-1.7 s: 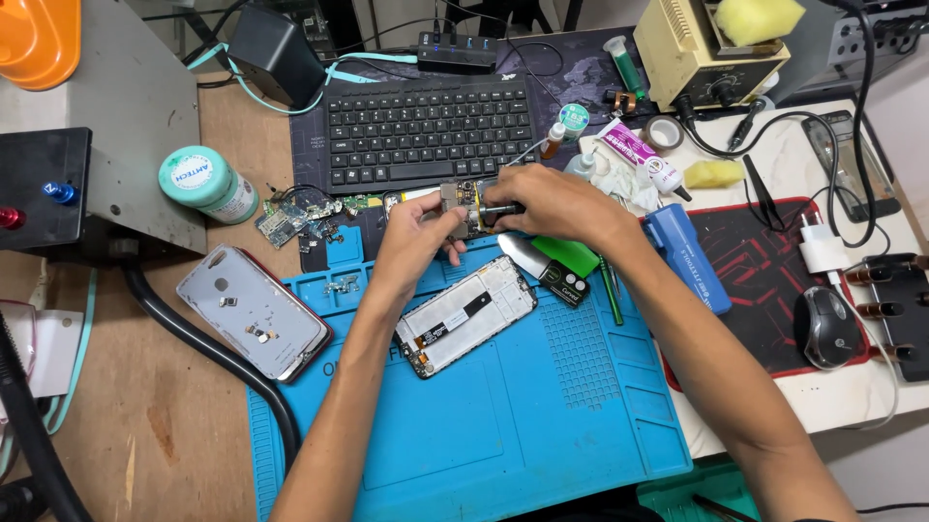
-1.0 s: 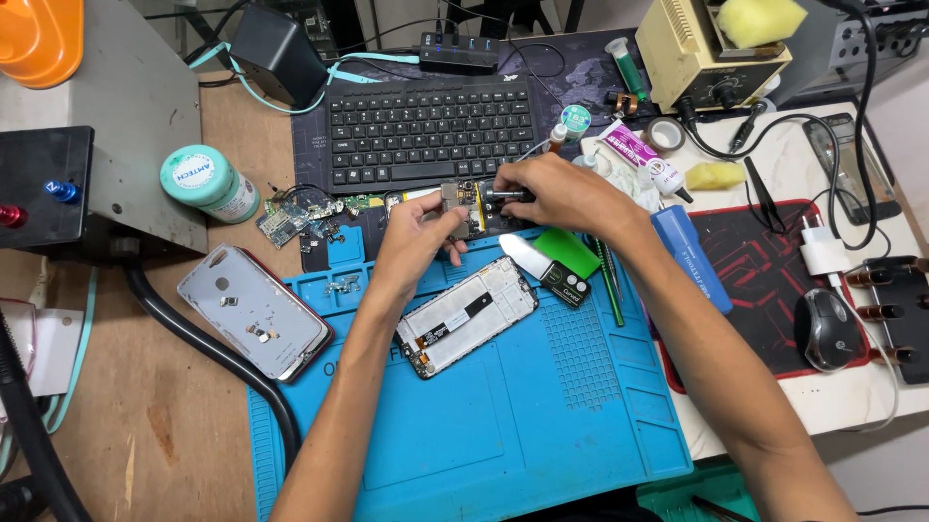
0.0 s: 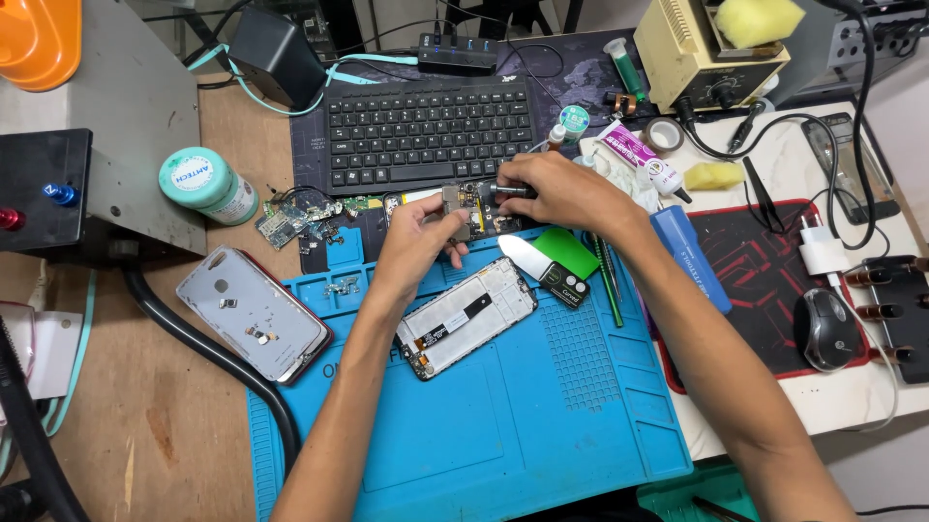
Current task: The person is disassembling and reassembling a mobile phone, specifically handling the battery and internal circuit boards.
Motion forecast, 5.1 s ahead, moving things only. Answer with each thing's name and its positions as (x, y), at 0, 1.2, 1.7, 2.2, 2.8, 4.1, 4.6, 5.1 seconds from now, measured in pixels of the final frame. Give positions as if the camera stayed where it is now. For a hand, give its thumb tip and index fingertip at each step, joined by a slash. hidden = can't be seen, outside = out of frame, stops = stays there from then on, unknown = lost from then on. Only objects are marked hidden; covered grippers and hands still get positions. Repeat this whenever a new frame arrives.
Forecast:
small phone motherboard: (459, 209) (472, 201) (457, 189) (455, 191) (444, 184) stops
black precision screwdriver: (512, 190) (522, 153) (515, 158) (506, 168) (529, 157) (523, 197) stops
left hand: (467, 215)/(476, 206) (459, 209)/(483, 177) (464, 191)/(477, 186) (464, 193)/(477, 189) (454, 190)/(466, 194) stops
right hand: (507, 211)/(508, 200) (489, 183)/(487, 157) (476, 175)/(481, 157) (484, 184)/(485, 174) (499, 169)/(505, 161) (522, 224)/(515, 213) (522, 222)/(526, 217) (518, 214)/(531, 215)

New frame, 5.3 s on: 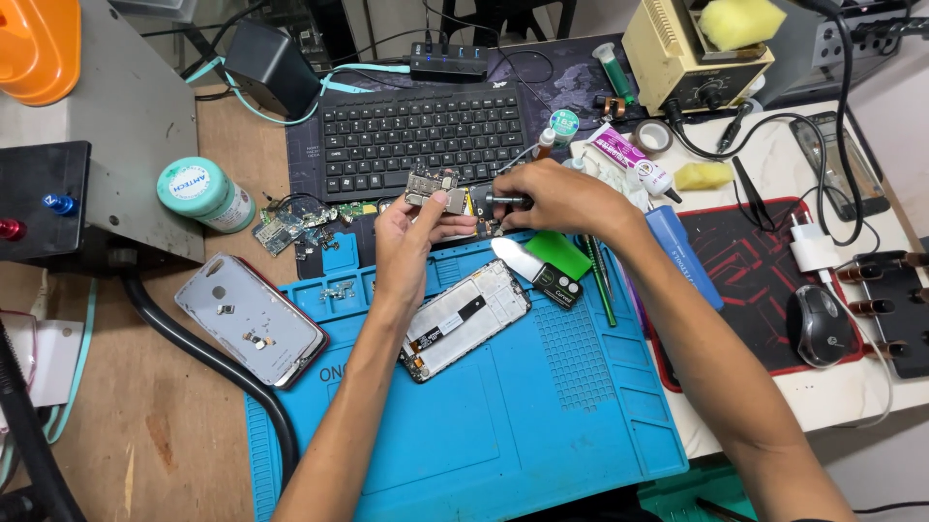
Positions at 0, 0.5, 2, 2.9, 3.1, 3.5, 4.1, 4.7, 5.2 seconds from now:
small phone motherboard: (434, 191) (432, 190) (457, 205) (441, 183) (432, 191) (439, 203) (454, 198) (493, 223) (495, 211)
black precision screwdriver: (509, 200) (506, 204) (508, 170) (499, 168) (480, 186) (485, 186) (497, 172) (542, 220) (565, 215)
left hand: (443, 195)/(453, 194) (443, 195)/(451, 192) (465, 203)/(462, 194) (428, 198)/(430, 177) (419, 196)/(419, 173) (427, 203)/(440, 189) (439, 196)/(450, 201) (487, 222)/(490, 234) (483, 217)/(489, 200)
right hand: (505, 227)/(505, 222) (507, 229)/(507, 223) (476, 191)/(480, 186) (475, 181)/(470, 155) (462, 202)/(450, 179) (459, 196)/(456, 187) (473, 186)/(486, 194) (503, 230)/(499, 220) (528, 214)/(522, 193)

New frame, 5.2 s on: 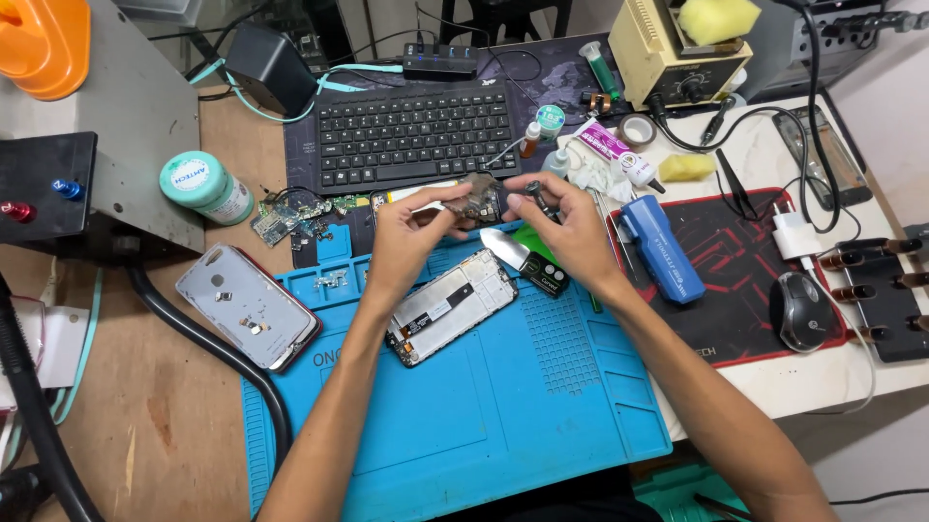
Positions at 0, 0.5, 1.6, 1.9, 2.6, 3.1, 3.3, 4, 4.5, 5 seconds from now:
small phone motherboard: (478, 199) (480, 204) (492, 202) (494, 199) (495, 196) (492, 204) (498, 203) (483, 196) stops
black precision screwdriver: (544, 202) (534, 216) (550, 206) (552, 203) (552, 211) (557, 203) (558, 202) (584, 183) (579, 184) (576, 186)
left hand: (466, 205)/(472, 188) (472, 211)/(476, 192) (497, 236)/(495, 183) (501, 235)/(497, 180) (492, 231)/(485, 196) (504, 239)/(481, 169) (503, 232)/(500, 173) (475, 225)/(480, 189) stops
right hand: (509, 200)/(503, 181) (503, 217)/(497, 201) (510, 215)/(511, 187) (513, 212)/(514, 183) (516, 213)/(514, 190) (519, 210)/(519, 207) (519, 209)/(517, 207) (557, 169)/(542, 178) (549, 174)/(539, 181) (546, 174)/(538, 186)

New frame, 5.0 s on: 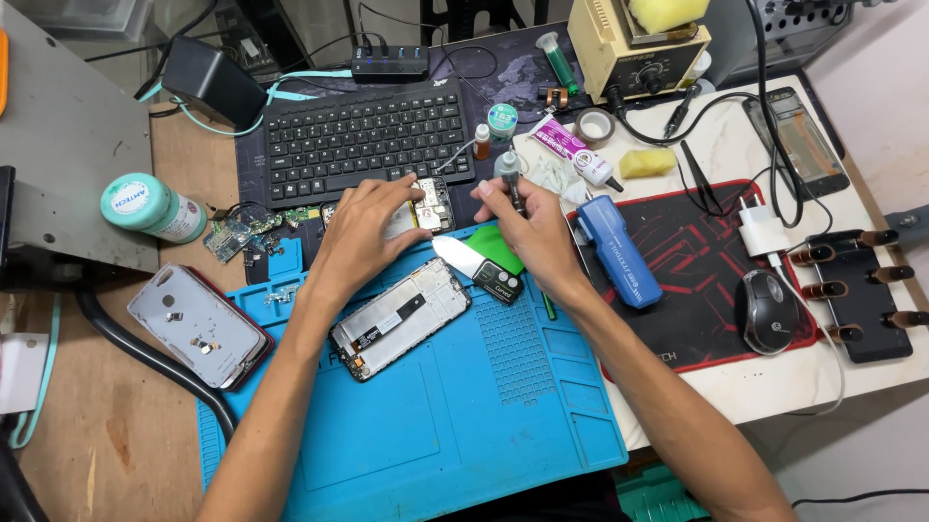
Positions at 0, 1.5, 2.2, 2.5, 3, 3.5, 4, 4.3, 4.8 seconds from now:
small phone motherboard: (431, 204) (434, 205) (433, 205) (433, 205) (433, 204) (436, 205) (421, 200) (416, 197) (410, 196)
black precision screwdriver: (514, 193) (508, 200) (489, 200) (497, 186) (492, 195) (500, 190) (473, 198) (457, 221) (440, 225)
left hand: (425, 231)/(426, 198) (437, 218)/(437, 210) (433, 226)/(440, 210) (429, 231)/(437, 207) (427, 232)/(427, 190) (431, 229)/(429, 196) (423, 219)/(420, 198) (422, 215)/(417, 192) (420, 208)/(415, 186)
right hand: (480, 182)/(477, 194) (471, 191)/(471, 199) (477, 193)/(454, 206) (492, 183)/(462, 190) (474, 192)/(464, 186) (487, 182)/(474, 181) (461, 200)/(462, 224) (452, 229)/(455, 228) (446, 233)/(448, 220)

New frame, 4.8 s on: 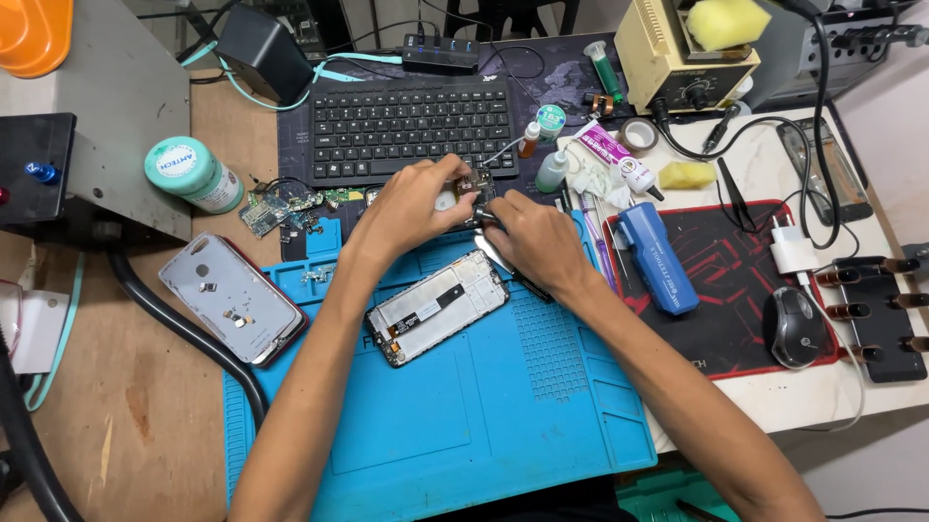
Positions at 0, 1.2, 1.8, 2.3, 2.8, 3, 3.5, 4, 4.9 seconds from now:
small phone motherboard: (466, 186) (477, 196) stops
black precision screwdriver: (486, 218) (534, 197) (519, 207) (514, 204) (535, 200) (533, 202) (516, 223) stops
left hand: (477, 198)/(470, 176) (469, 220)/(481, 213) (469, 207)/(479, 195) (471, 207)/(479, 196) (473, 219)/(480, 206) (474, 217)/(481, 204) (473, 225)/(480, 200) (467, 216)/(477, 204) (465, 203)/(469, 196)
right hand: (491, 226)/(495, 214) (499, 199)/(497, 186) (496, 208)/(491, 201) (498, 209)/(494, 194) (516, 197)/(507, 192) (515, 200)/(505, 192) (514, 229)/(500, 215) (517, 226)/(501, 212) (513, 221)/(500, 204)

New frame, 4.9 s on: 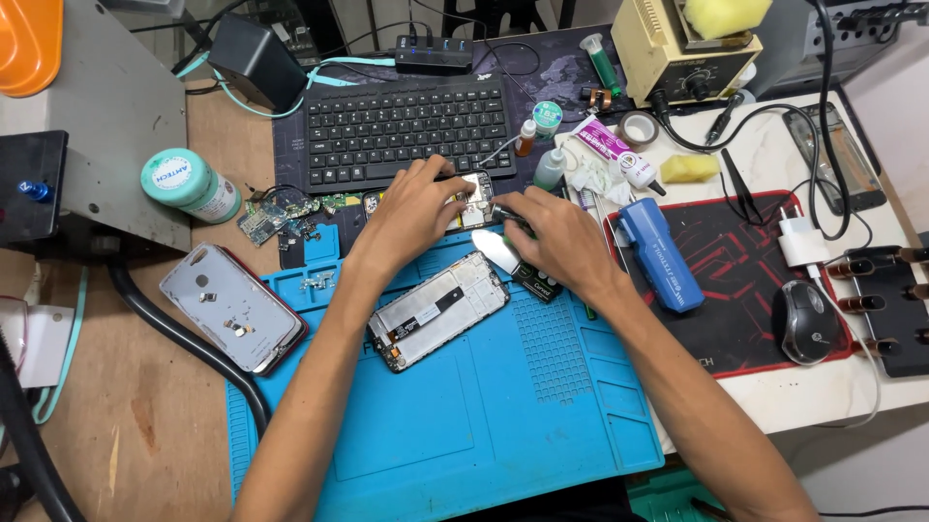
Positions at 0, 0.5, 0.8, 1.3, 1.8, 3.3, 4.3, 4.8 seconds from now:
black precision screwdriver: (512, 219) (518, 204) (509, 194) (516, 195) (522, 195) hidden hidden hidden
phone screen assembly: (438, 310) (448, 311) (438, 307) (414, 276) (375, 265) (392, 275) stops
metal pry blade with black label: (515, 265) (515, 265) (515, 265) (515, 265) (500, 248) (471, 218) (520, 159) (487, 165)
left hand: (462, 205)/(466, 198) (477, 290)/(473, 248) (485, 320)/(486, 256) (447, 258)/(425, 186) (324, 216)/(377, 177) (316, 220)/(379, 191) (304, 218)/(373, 187) (301, 217)/(373, 185)
right hand: (510, 222)/(496, 205) (518, 217)/(511, 188) (521, 214)/(516, 208) (506, 219)/(506, 206) (493, 256)/(487, 229) (500, 220)/(496, 202) (495, 154)/(477, 112) (471, 155)/(455, 120)

